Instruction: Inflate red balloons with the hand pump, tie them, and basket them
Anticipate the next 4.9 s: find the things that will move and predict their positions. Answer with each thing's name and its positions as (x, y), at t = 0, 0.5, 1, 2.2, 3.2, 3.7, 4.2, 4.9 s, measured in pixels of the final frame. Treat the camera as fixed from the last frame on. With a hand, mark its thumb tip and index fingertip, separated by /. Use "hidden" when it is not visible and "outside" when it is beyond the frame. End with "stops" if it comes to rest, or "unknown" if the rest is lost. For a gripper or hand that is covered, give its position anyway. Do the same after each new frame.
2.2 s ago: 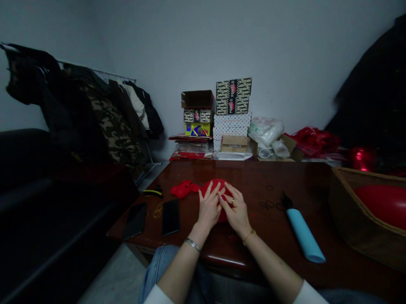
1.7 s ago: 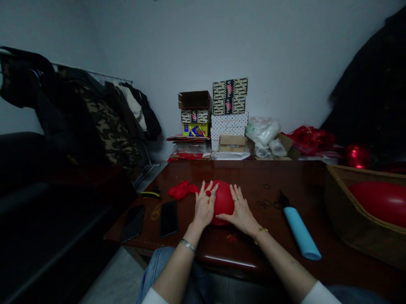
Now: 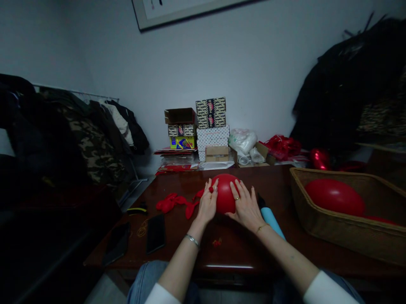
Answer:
large inflated red balloon: (224, 193) (253, 179) (286, 171) (394, 188) (396, 192) (396, 192) (400, 193) outside
left hand: (216, 189)/(217, 180) (247, 176)/(247, 166) unknown
right hand: (229, 209)/(232, 183) (258, 197)/(265, 170) (291, 192)/(308, 164) unknown

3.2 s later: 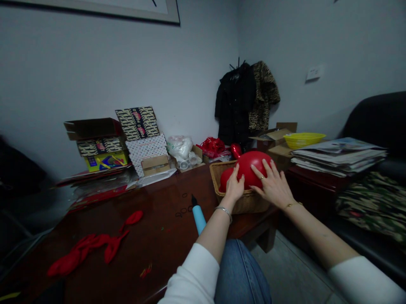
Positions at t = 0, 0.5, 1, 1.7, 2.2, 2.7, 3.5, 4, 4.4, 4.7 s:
small red balloon: (134, 219) (134, 219) (134, 219) (134, 219) (134, 219) (134, 219) (134, 219) (134, 221) (134, 220) (125, 226)
left hand: (244, 175)/(239, 164) (241, 178)/(234, 166) (233, 175)/(225, 165) (208, 182)/(200, 171) (168, 203)/(160, 193) (130, 232)/(119, 226) (130, 227)/(123, 224) (127, 228)/(129, 230) (128, 218)/(131, 221) (125, 224)/(129, 221)
right hand: (253, 185)/(253, 166) (257, 176)/(262, 158) (252, 177)/(258, 159) (229, 180)/(233, 161) (187, 202)/(189, 184) (160, 224)/(162, 206) (177, 225)/(179, 209) (189, 221)/(191, 205) (194, 221)/(197, 207) (195, 217)/(196, 206)

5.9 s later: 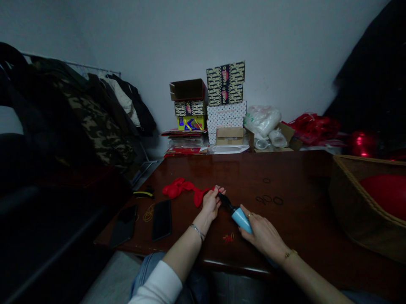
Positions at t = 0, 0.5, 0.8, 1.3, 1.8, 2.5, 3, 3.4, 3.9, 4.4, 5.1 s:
small red balloon: (209, 193) (213, 191) (212, 191) (203, 189) (206, 189) (203, 179) (207, 180) (201, 178) stops
light blue hand pump: (244, 223) (247, 231) (244, 231) (232, 226) (231, 225) (246, 251) (233, 225) (237, 234) (245, 242) (233, 224) (248, 248)
left hand: (218, 187)/(220, 188) (221, 188)/(226, 189) (217, 186)/(223, 192) (208, 182)/(214, 189) (213, 183)/(217, 189) (213, 185)/(218, 190) (217, 185)/(220, 192) (212, 183)/(215, 190) (211, 183)/(216, 189) (217, 186)/(220, 192) (214, 187)/(217, 193)
right hand: (243, 227)/(242, 206) (240, 225)/(238, 205) (237, 226)/(238, 206) (233, 235)/(234, 212) (237, 239)/(235, 215) (256, 274)/(250, 241) (241, 240)/(236, 216) (250, 252)/(239, 224) (260, 265)/(248, 233) (241, 240)/(237, 215) (264, 272)/(251, 239)

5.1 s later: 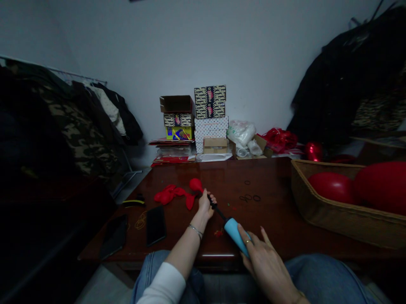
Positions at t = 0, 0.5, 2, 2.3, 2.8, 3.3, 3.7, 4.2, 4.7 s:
light blue hand pump: (236, 235) (225, 220) (230, 229) (239, 239) (226, 220) (233, 234) (238, 238) (223, 218) (238, 238)
right hand: (249, 250)/(238, 226) (234, 232)/(227, 212) (241, 243)/(232, 220) (251, 256)/(241, 230) (236, 232)/(229, 213) (244, 249)/(235, 225) (249, 253)/(239, 228) (231, 229)/(225, 209) (251, 255)/(241, 229)

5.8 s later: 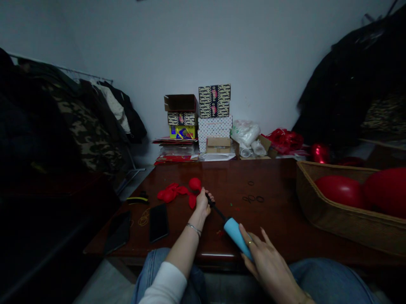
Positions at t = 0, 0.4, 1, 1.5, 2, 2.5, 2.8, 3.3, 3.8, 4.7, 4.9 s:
light blue hand pump: (236, 235) (239, 237) (225, 221) (244, 239) (231, 223) (232, 229) (240, 237) (226, 217) (240, 236) (222, 217) (225, 222)
right hand: (248, 251)/(239, 225) (250, 254)/(240, 228) (233, 232)/(228, 212) (255, 260)/(248, 232) (241, 235)/(233, 213) (240, 242)/(233, 218) (249, 254)/(243, 227) (234, 227)/(228, 208) (251, 254)/(243, 227) (230, 229)/(225, 209) (233, 235)/(227, 214)

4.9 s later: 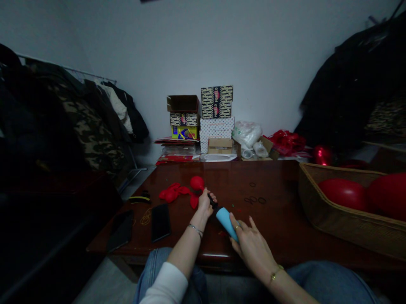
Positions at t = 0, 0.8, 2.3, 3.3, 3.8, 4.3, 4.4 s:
light blue hand pump: (227, 223) (231, 226) (224, 217) (234, 227) (230, 226) (243, 240) (240, 236)
right hand: (236, 236)/(230, 215) (239, 238)/(233, 216) (231, 228)/(226, 208) (242, 237)/(235, 216) (239, 239)/(232, 217) (254, 256)/(245, 229) (250, 251)/(242, 225)

